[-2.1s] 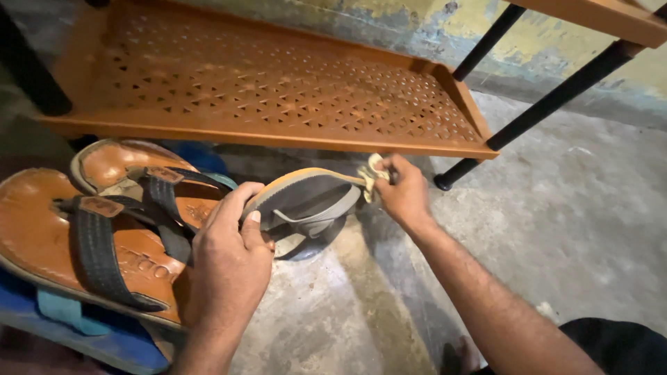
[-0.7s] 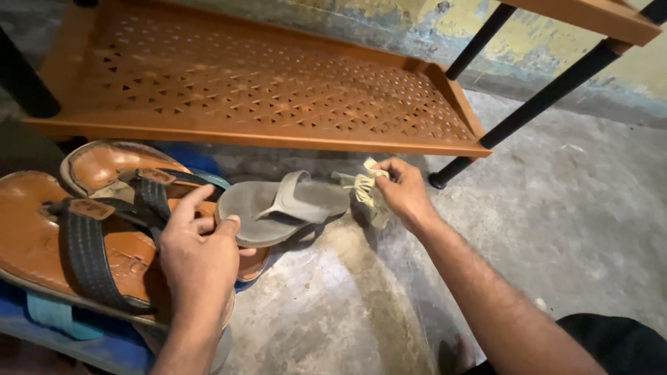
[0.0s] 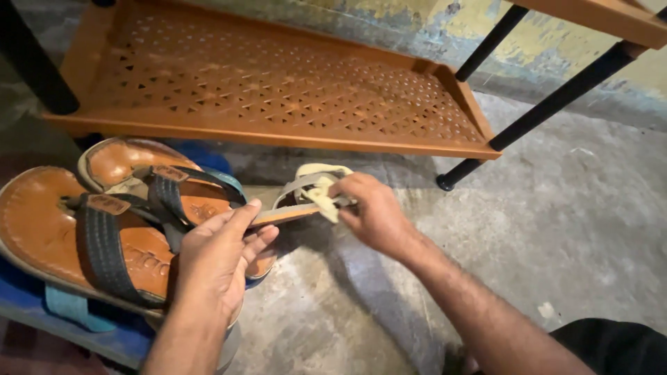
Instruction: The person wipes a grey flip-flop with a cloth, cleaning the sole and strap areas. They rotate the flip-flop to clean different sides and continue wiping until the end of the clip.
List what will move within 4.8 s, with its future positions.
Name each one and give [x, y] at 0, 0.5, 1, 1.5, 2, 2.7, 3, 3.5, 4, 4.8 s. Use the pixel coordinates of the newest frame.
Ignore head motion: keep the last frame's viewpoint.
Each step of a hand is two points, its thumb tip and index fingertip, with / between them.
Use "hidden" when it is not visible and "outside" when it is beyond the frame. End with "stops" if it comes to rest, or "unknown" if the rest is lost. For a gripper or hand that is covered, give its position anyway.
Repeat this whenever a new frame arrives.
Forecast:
grey flip-flop with orange sole: [292, 208] [306, 190] [318, 197] [303, 206] [282, 186] [330, 191] [299, 211] [307, 201] [294, 206] [292, 208]
pale yellow cloth: [323, 190] [293, 194] [379, 197] [359, 175] [331, 161] [354, 154] [304, 183] [349, 199] [350, 199] [367, 199]
left hand: [252, 207]/[257, 213] [260, 213]/[256, 209] [264, 214]/[261, 211] [275, 208]/[264, 194] [263, 191]/[238, 170] [319, 206]/[304, 189] [316, 205]/[300, 183] [269, 209]/[256, 189] [241, 219]/[225, 203] [240, 223]/[225, 210]
right hand: [341, 208]/[334, 194] [316, 227]/[303, 213] [382, 191]/[377, 180] [373, 174]/[365, 161] [347, 171]/[340, 137] [354, 145]/[344, 131] [320, 200]/[306, 203] [357, 190]/[348, 184] [376, 191]/[367, 184] [374, 211]/[366, 179]

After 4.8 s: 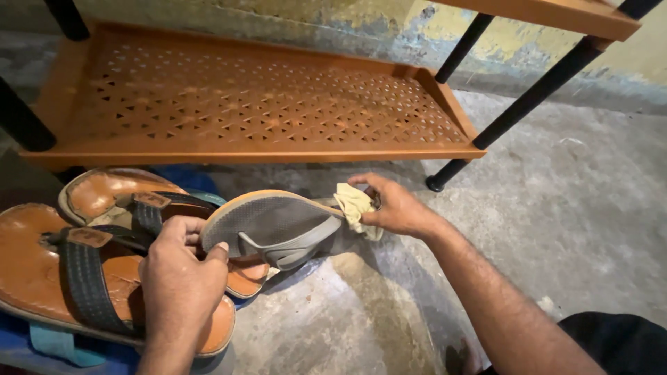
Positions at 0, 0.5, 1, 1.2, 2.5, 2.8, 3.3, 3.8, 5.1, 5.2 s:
grey flip-flop with orange sole: [276, 225] [273, 223] [273, 218] [273, 215] [277, 209] [303, 179] [301, 194] [298, 209] [246, 205] [228, 210]
pale yellow cloth: [354, 208] [351, 213] [354, 202] [355, 203] [374, 196] [377, 127] [294, 193] [330, 180] [310, 219] [296, 225]
left hand: [224, 244]/[208, 233] [228, 241]/[210, 227] [223, 242]/[221, 225] [226, 238]/[222, 217] [235, 236]/[231, 218] [260, 221]/[223, 186] [306, 243]/[288, 206] [294, 223]/[277, 209] [241, 209]/[231, 216] [227, 215]/[228, 226]
right hand: [362, 220]/[352, 189] [345, 231]/[352, 209] [358, 206]/[354, 189] [357, 204]/[351, 185] [371, 186]/[366, 178] [373, 138]/[373, 117] [278, 231]/[262, 221] [322, 190]/[309, 176] [315, 219]/[303, 204] [310, 227]/[294, 209]

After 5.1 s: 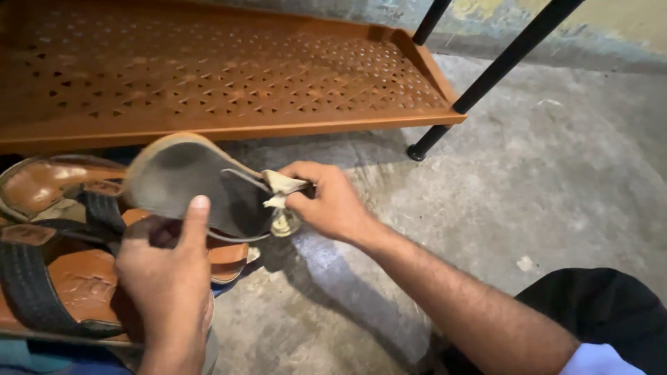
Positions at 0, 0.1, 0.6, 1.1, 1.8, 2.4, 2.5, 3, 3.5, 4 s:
grey flip-flop with orange sole: [206, 190] [188, 196] [179, 212] [192, 209] [210, 213] [205, 211] [203, 208] [205, 204] [200, 200] [215, 200]
pale yellow cloth: [281, 200] [266, 208] [252, 226] [249, 184] [305, 184] [318, 186] [321, 201] [321, 176] [323, 177] [314, 176]
left hand: [201, 194]/[191, 203] [186, 202]/[190, 214] [221, 215]/[179, 213] [241, 224]/[202, 220] [238, 229]/[214, 238] [226, 222]/[214, 222] [215, 221]/[210, 228] [227, 216]/[208, 218] [228, 208]/[218, 220] [222, 209]/[208, 212]
right hand: [287, 200]/[273, 185] [282, 208]/[263, 191] [274, 236]/[247, 221] [262, 193]/[250, 161] [308, 185]/[303, 169] [319, 193]/[312, 179] [315, 202]/[310, 192] [324, 179]/[320, 165] [320, 180]/[325, 163] [317, 188]/[319, 167]

